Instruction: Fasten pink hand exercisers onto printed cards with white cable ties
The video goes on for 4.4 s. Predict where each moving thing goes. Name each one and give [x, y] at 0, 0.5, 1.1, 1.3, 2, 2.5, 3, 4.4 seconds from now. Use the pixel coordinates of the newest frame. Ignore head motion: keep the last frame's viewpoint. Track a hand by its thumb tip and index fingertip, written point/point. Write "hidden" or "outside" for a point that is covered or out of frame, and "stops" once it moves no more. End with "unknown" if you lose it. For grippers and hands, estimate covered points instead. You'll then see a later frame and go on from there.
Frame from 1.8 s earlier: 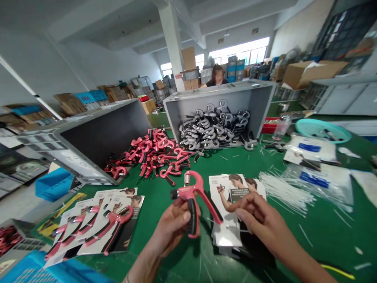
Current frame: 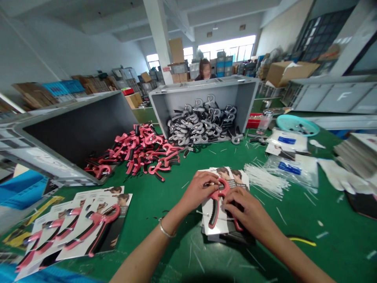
white cable tie: [205, 215] [205, 215] [209, 218] [210, 219] [215, 222] [213, 222] [217, 219] [210, 221]
left hand: [221, 187]/[224, 186] [219, 187]/[221, 186] [221, 193]/[223, 195] [221, 187]/[221, 191] [216, 233]/[208, 219] [208, 223]/[213, 219] [213, 220]/[213, 221] [210, 227]/[211, 215]
right hand: [225, 203]/[224, 206] [223, 195]/[220, 199] [223, 194]/[222, 199] [225, 191]/[221, 192] [229, 227]/[228, 228] [223, 224]/[221, 227] [224, 220]/[225, 223] [218, 222]/[217, 228]

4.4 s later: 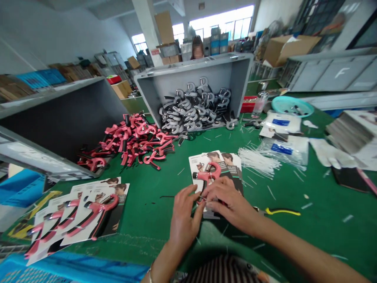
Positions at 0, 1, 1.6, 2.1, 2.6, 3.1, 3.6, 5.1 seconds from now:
pink hand exerciser: [210, 176] [224, 172] [227, 173] [218, 169] [220, 172] [219, 173] [220, 173] [187, 160]
printed card: [207, 180] [221, 177] [225, 178] [213, 174] [216, 178] [215, 177] [217, 177] [184, 161]
yellow-handled cutting pliers: [276, 212] [256, 205] [255, 220] [251, 192] [248, 168] [240, 168] [244, 165] [219, 199]
white cable tie: [203, 200] [213, 185] [216, 187] [208, 187] [211, 190] [210, 190] [211, 190] hidden
left hand: [203, 206]/[204, 195] [217, 170]/[212, 165] [220, 172]/[215, 166] [211, 172]/[209, 166] [214, 174]/[211, 166] [214, 174]/[211, 166] [215, 173]/[212, 166] [184, 171]/[175, 166]
right hand: [209, 200]/[209, 205] [275, 212]/[262, 201] [265, 220]/[247, 215] unknown

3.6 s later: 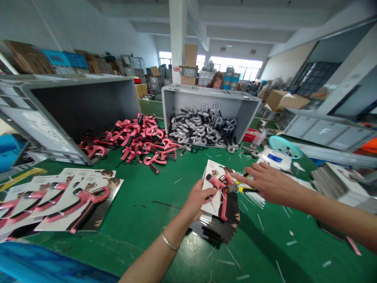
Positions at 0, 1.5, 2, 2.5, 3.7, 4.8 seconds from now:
pink hand exerciser: [220, 189] [195, 170] [190, 165] [106, 206] stops
printed card: [219, 192] [195, 170] [188, 166] [110, 203] stops
yellow-handled cutting pliers: [244, 187] [218, 214] [219, 225] [249, 241] [244, 247] [244, 247]
printed card: hidden [226, 198] [226, 198] [226, 198] [233, 190] [187, 190]
white cable tie: hidden hidden hidden hidden [268, 216] [197, 183]
left hand: [218, 188]/[215, 181] [195, 179]/[186, 173] [187, 174]/[179, 168] [75, 191]/[72, 179] [207, 190]/[203, 178] [184, 187]/[188, 188]
right hand: [255, 181]/[231, 175] [217, 219]/[218, 195] [218, 236]/[213, 222] [246, 254]/[252, 238] [269, 215]/[270, 223] [195, 186]/[195, 187]

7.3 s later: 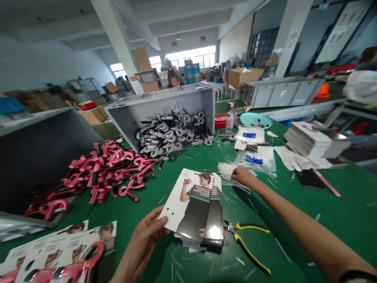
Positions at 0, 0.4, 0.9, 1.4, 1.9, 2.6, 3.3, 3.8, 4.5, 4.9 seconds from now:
printed card: [188, 205] [183, 205] [183, 212] [187, 227] [185, 222] [188, 222] [189, 224] [188, 223] [188, 223] [186, 214]
white cable tie: [231, 176] [244, 200] [240, 199] [232, 183] [166, 204] [166, 206] [167, 207] [166, 209] [162, 210] [163, 219]
left hand: [168, 216]/[170, 206] [160, 213]/[162, 205] [158, 218]/[161, 210] [158, 218]/[165, 211] [158, 204]/[168, 203] [171, 225]/[171, 224] [171, 216]/[172, 207] [171, 217]/[172, 207] [154, 213]/[161, 205] [163, 222]/[164, 214]
right hand: [228, 177]/[230, 176] [238, 193]/[242, 196] [236, 199]/[242, 201] [231, 180]/[231, 182] [168, 195]/[170, 196] [169, 201]/[169, 202] [170, 200]/[167, 201] [167, 206]/[168, 208] [169, 211]/[168, 213] [201, 186]/[198, 185]

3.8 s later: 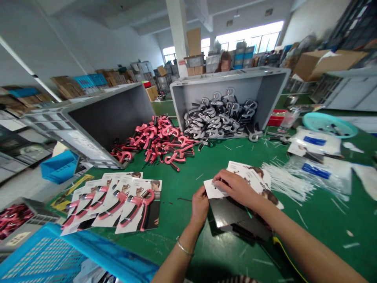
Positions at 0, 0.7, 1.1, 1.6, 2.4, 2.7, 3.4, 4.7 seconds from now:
printed card: [231, 204] [232, 204] [239, 193] [245, 196] [249, 203] stops
pink hand exerciser: hidden [173, 160] [173, 160] [178, 156] [260, 183] [245, 193] [246, 200] [245, 198]
white cable tie: [213, 184] [210, 184] [213, 191] [230, 209] stops
left hand: [214, 193]/[215, 185] [202, 183]/[206, 180] [212, 194]/[211, 188] [181, 157]/[178, 156] [243, 180]/[234, 160] [227, 186]/[229, 182] [240, 187]/[243, 187] [240, 184]/[240, 187]
right hand: [216, 181]/[215, 184] [215, 187]/[214, 188] [265, 174]/[260, 172] [249, 183]/[246, 185] [259, 185]/[270, 190] [246, 192]/[256, 196] [244, 187]/[243, 190] [242, 189]/[239, 187]

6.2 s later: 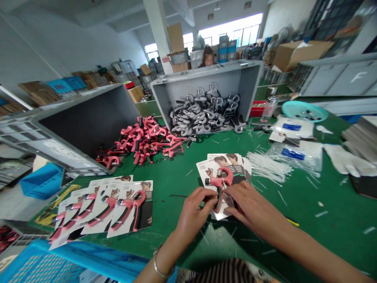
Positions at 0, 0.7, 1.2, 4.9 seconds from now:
right hand: [225, 205]/[223, 201] [225, 197]/[224, 198] [226, 201]/[226, 204] [281, 228]/[282, 225]

